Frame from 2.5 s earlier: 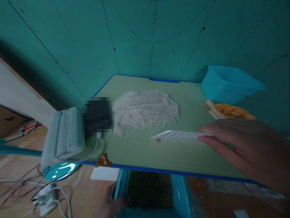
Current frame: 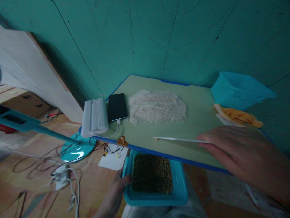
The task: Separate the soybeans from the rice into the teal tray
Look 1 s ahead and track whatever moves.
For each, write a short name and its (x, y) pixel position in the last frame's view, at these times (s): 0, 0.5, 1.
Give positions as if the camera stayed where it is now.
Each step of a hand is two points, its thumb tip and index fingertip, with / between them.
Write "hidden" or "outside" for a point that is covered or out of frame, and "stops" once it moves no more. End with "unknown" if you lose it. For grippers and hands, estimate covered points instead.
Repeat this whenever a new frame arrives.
white slotted plastic scraper: (181, 140) (190, 160) (153, 175)
teal tray of beans: (155, 178) (155, 178) (154, 185)
left hand: (135, 178)/(138, 170) (134, 179)/(136, 174) (132, 184)/(133, 174)
right hand: (210, 145)/(199, 146) (229, 171)/(212, 168) (176, 181)/(172, 188)

